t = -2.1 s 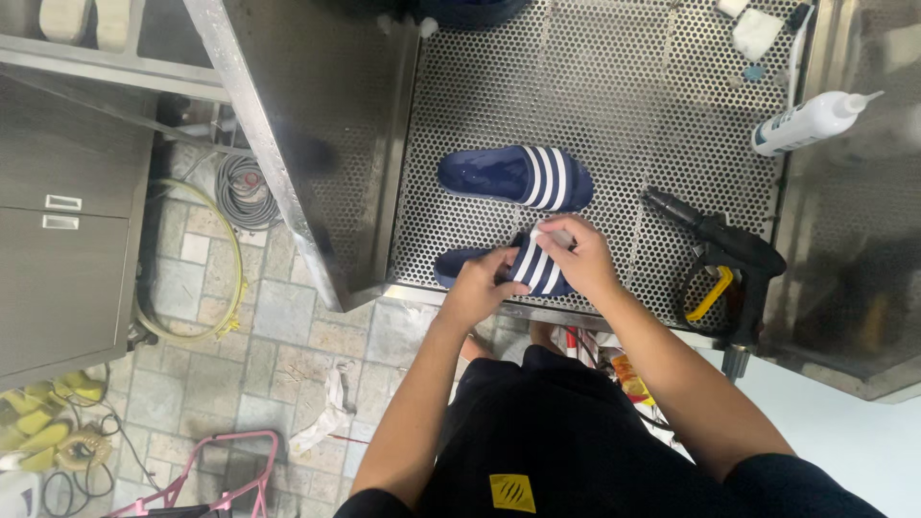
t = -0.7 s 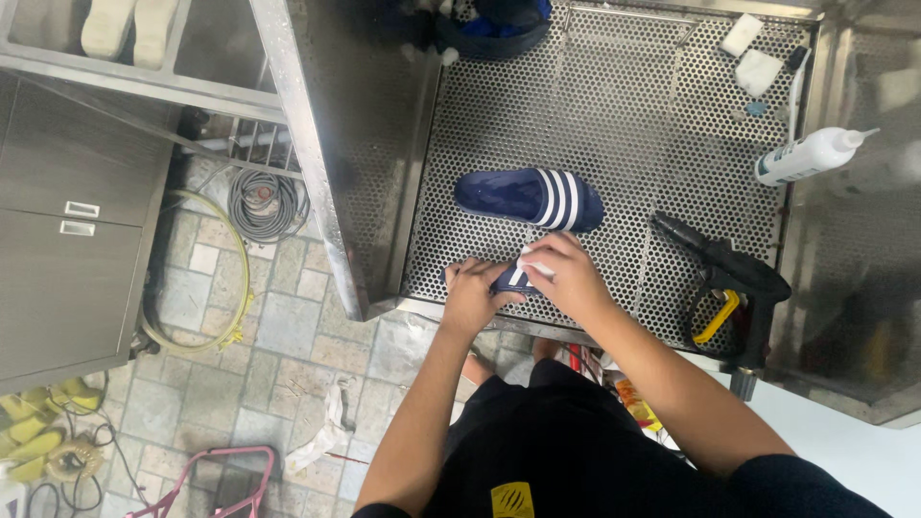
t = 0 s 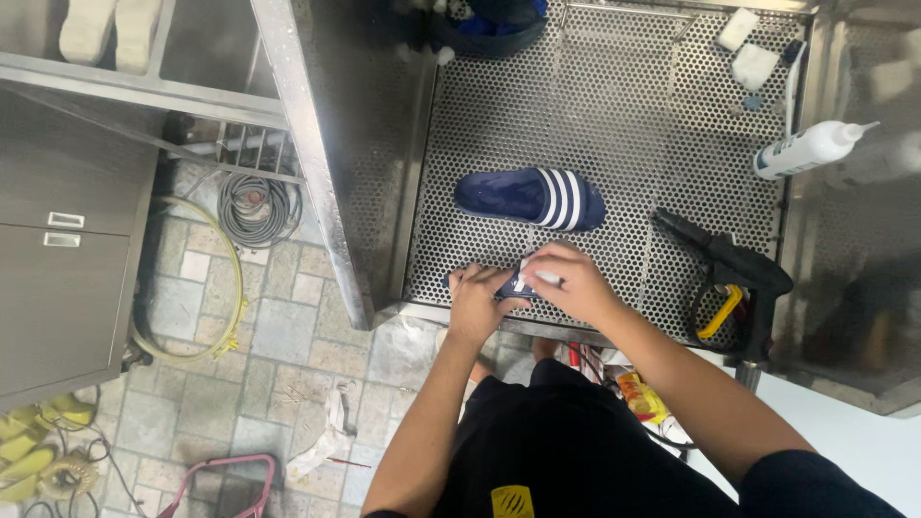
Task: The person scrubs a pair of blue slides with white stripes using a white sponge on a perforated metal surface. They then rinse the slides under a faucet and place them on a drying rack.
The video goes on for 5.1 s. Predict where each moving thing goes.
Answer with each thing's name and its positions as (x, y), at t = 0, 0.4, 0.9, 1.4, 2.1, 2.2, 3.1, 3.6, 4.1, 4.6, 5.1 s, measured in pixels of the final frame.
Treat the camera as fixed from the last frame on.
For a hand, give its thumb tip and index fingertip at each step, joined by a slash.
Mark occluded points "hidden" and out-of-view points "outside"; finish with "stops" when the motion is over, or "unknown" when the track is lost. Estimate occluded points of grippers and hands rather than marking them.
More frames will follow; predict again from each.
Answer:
small white sponge: (540, 272) (531, 288) (545, 292) (549, 282) (562, 264) (559, 260) (533, 292) (537, 291) (536, 292) (529, 300) (578, 264)
left hand: (531, 308)/(515, 275) (524, 300)/(513, 265) (531, 297)/(513, 268) (526, 301)/(508, 277) (513, 321)/(513, 296) (521, 303)/(519, 283) (519, 281)/(518, 288) (519, 280)/(516, 283) (524, 269)/(522, 277) stops
right hand: (528, 281)/(526, 272) (529, 308)/(527, 299) (541, 310)/(537, 301) (546, 293)/(544, 282) (550, 266)/(556, 257) (550, 269)/(556, 260) (532, 309)/(533, 302) (531, 304)/(532, 297) (531, 304)/(535, 298) (524, 315)/(526, 306) (570, 272)/(574, 264)

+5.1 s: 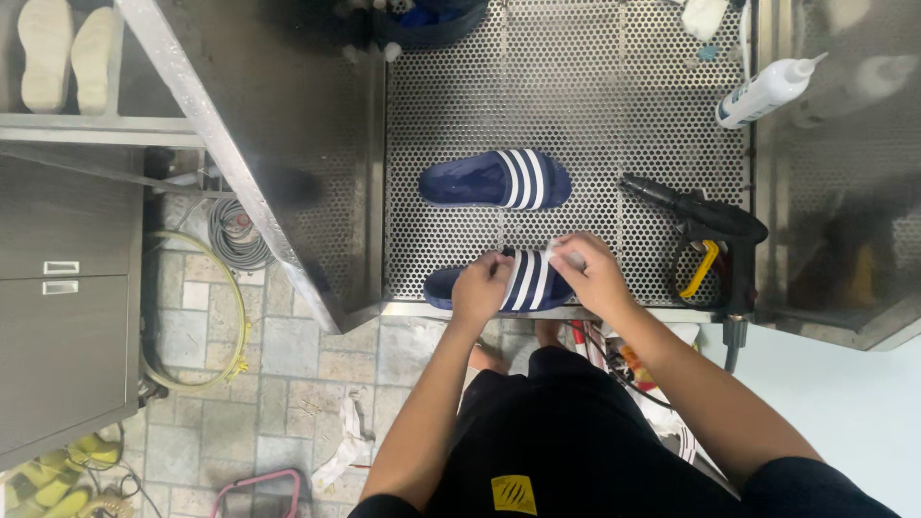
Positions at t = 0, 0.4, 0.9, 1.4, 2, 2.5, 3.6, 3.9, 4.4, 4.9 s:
navy slide with white stripes: (502, 283) (497, 289) (489, 258) (487, 279) (486, 258) (491, 259) (501, 249) (493, 248) (509, 271) (511, 279)
small white sponge: (560, 252) (543, 290) (563, 243) (535, 262) (500, 257) (516, 229) (528, 215) (549, 262) (543, 231) (572, 271)
left hand: (509, 261)/(506, 263) (513, 272)/(524, 272) (523, 281)/(523, 278) (466, 300)/(463, 257) (477, 277)/(477, 249) (483, 275)/(478, 248) (497, 268)/(480, 244) (488, 264)/(473, 227) (500, 274)/(502, 242) (498, 284)/(496, 252)
right hand: (553, 261)/(556, 252) (540, 309)/(537, 301) (554, 247)/(558, 237) (526, 276)/(528, 260) (496, 273)/(496, 263) (520, 244)/(515, 237) (524, 231)/(527, 224) (545, 274)/(546, 269) (538, 238)/(533, 224) (572, 286)/(569, 274)

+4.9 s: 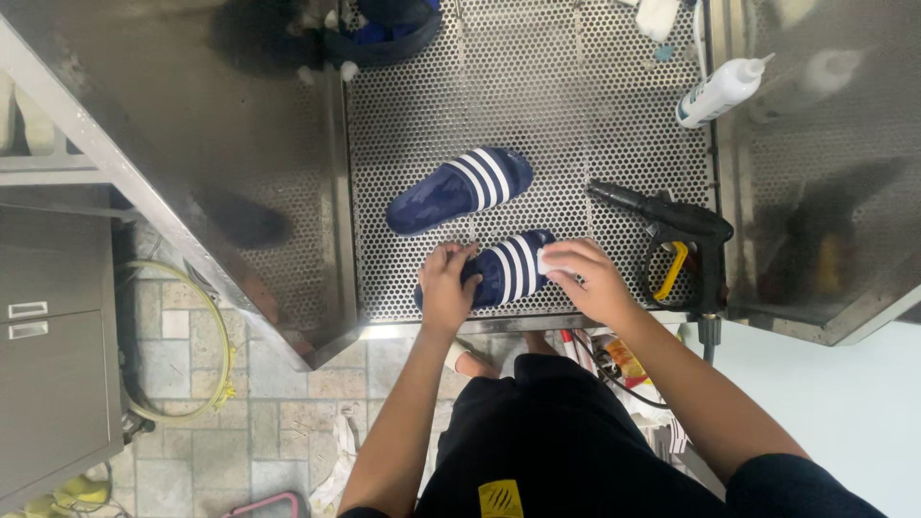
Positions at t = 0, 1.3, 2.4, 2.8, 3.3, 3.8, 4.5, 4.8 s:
small white sponge: (550, 260) (556, 255) (535, 283) (541, 272) (543, 274) (560, 252) (531, 294) (561, 252)
left hand: (478, 279)/(474, 247) (523, 268)/(527, 254) (516, 266)/(521, 247) (518, 266)/(524, 249) (524, 265)/(531, 248) (529, 280)/(529, 245) (518, 259)/(515, 229) (517, 295)/(509, 230)
right hand: (551, 276)/(547, 265) (548, 263)/(546, 247) (530, 295)/(529, 286) (536, 284)/(538, 274) (536, 288)/(537, 278) (551, 254)/(553, 241) (534, 309)/(526, 299) (551, 258)/(554, 243)

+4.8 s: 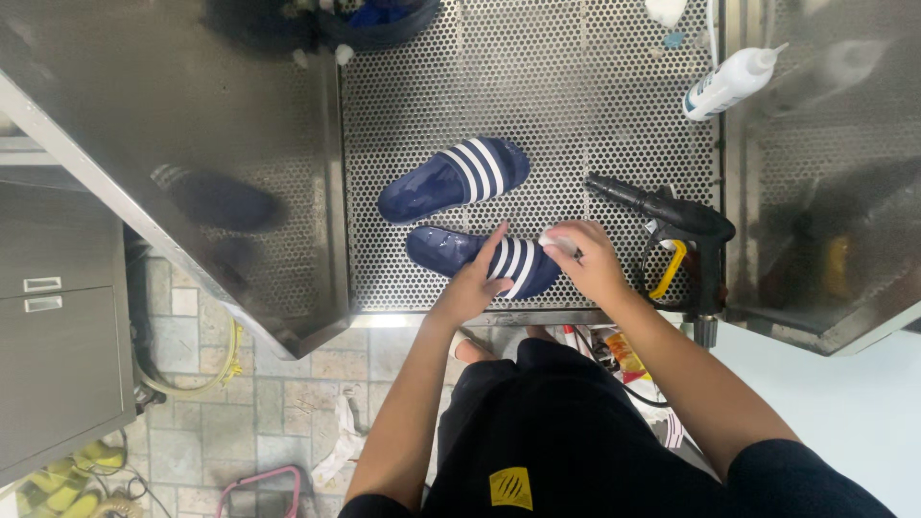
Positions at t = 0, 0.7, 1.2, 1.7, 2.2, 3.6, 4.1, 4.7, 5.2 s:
navy slide with white stripes: (485, 259) (482, 257) (493, 243) (498, 254) (501, 257) (498, 250) (456, 235) (455, 213) (462, 231)
small white sponge: (555, 242) (532, 279) (582, 229) (552, 261) (548, 265) (560, 243) (584, 251) (590, 242) (585, 229)
left hand: (511, 284)/(502, 219) (509, 287)/(501, 223) (526, 263)/(516, 249) (532, 285)/(498, 288) (532, 288)/(498, 289) (533, 265)/(513, 266) (467, 240)/(448, 220) (462, 256)/(430, 167) (488, 267)/(428, 208)
right hand: (545, 248)/(548, 232) (526, 288)/(524, 275) (576, 242)/(579, 223) (547, 279)/(541, 263) (546, 280)/(540, 267) (549, 242)/(553, 234) (597, 236)/(583, 240) (587, 242)/(589, 226) (580, 245)/(592, 203)

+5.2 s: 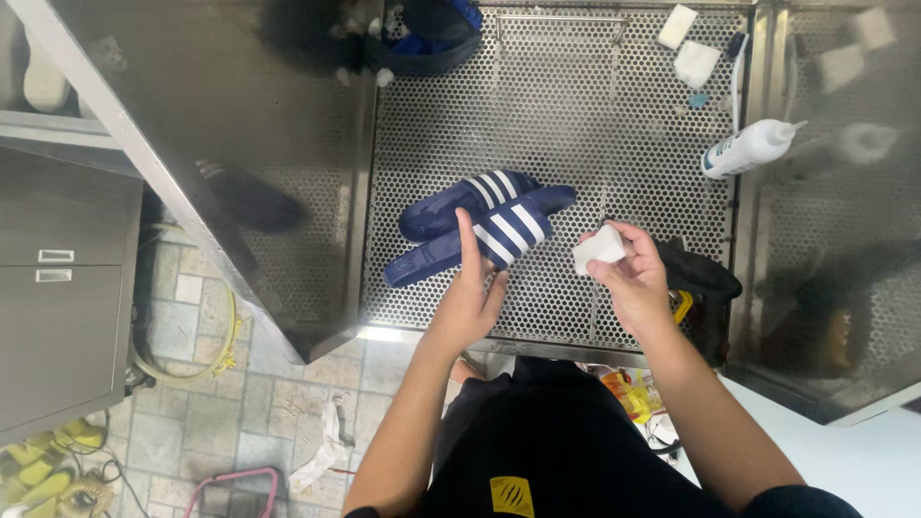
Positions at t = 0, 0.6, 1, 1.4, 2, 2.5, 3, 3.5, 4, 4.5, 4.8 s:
navy slide with white stripes: (482, 239) (495, 260) (511, 263) (508, 263) (512, 264) (509, 267) (503, 259) (510, 266) (518, 268) (512, 262) (517, 259)
small white sponge: (599, 250) (576, 239) (552, 240) (512, 265) (539, 229) (530, 234) (553, 249) (537, 228) (558, 283) (543, 242) (526, 279)
left hand: (503, 277)/(452, 213) (518, 288)/(469, 244) (500, 295)/(498, 263) (493, 300)/(483, 262) (498, 299)/(487, 262) (504, 293)/(493, 256) (495, 288)/(472, 246) (497, 278)/(493, 240) (504, 314)/(498, 246) (504, 294)/(499, 258) (502, 291)/(503, 254)
right hand: (592, 265)/(607, 226) (570, 262)/(579, 224) (548, 264)/(555, 228) (513, 284)/(511, 250) (538, 246)/(535, 220) (531, 245)/(529, 220) (552, 263)/(549, 241) (544, 245)/(531, 222) (560, 297)/(549, 280) (541, 255)/(535, 231) (530, 297)/(518, 279)

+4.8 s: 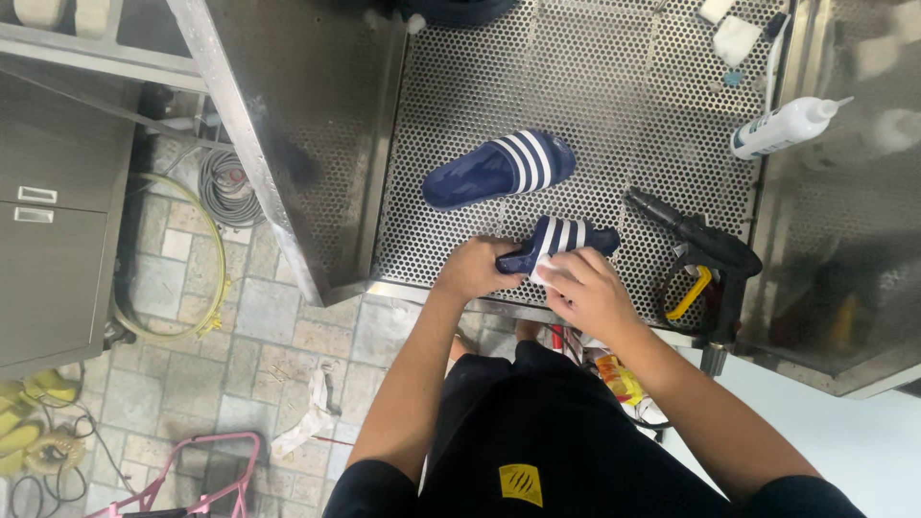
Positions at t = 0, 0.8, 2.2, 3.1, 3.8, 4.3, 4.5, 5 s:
navy slide with white stripes: (544, 248) (452, 110) (456, 123) stops
navy slide with white stripes: (498, 168) (498, 168) (522, 241) (525, 239) stops
small white sponge: (547, 270) (615, 295) (555, 231) (547, 231) (538, 238) (549, 226) (542, 244) (543, 236)
left hand: (520, 282)/(522, 245) (455, 164)/(444, 114) (526, 271)/(508, 247) (530, 265)/(517, 247) (534, 264)/(520, 243) stops
right hand: (549, 289)/(539, 270) (610, 310)/(617, 291) (546, 248)/(549, 224) (545, 245)/(545, 229) (540, 252)/(539, 240) (549, 245)/(546, 233) (545, 260)/(539, 243) (544, 248)/(540, 234)

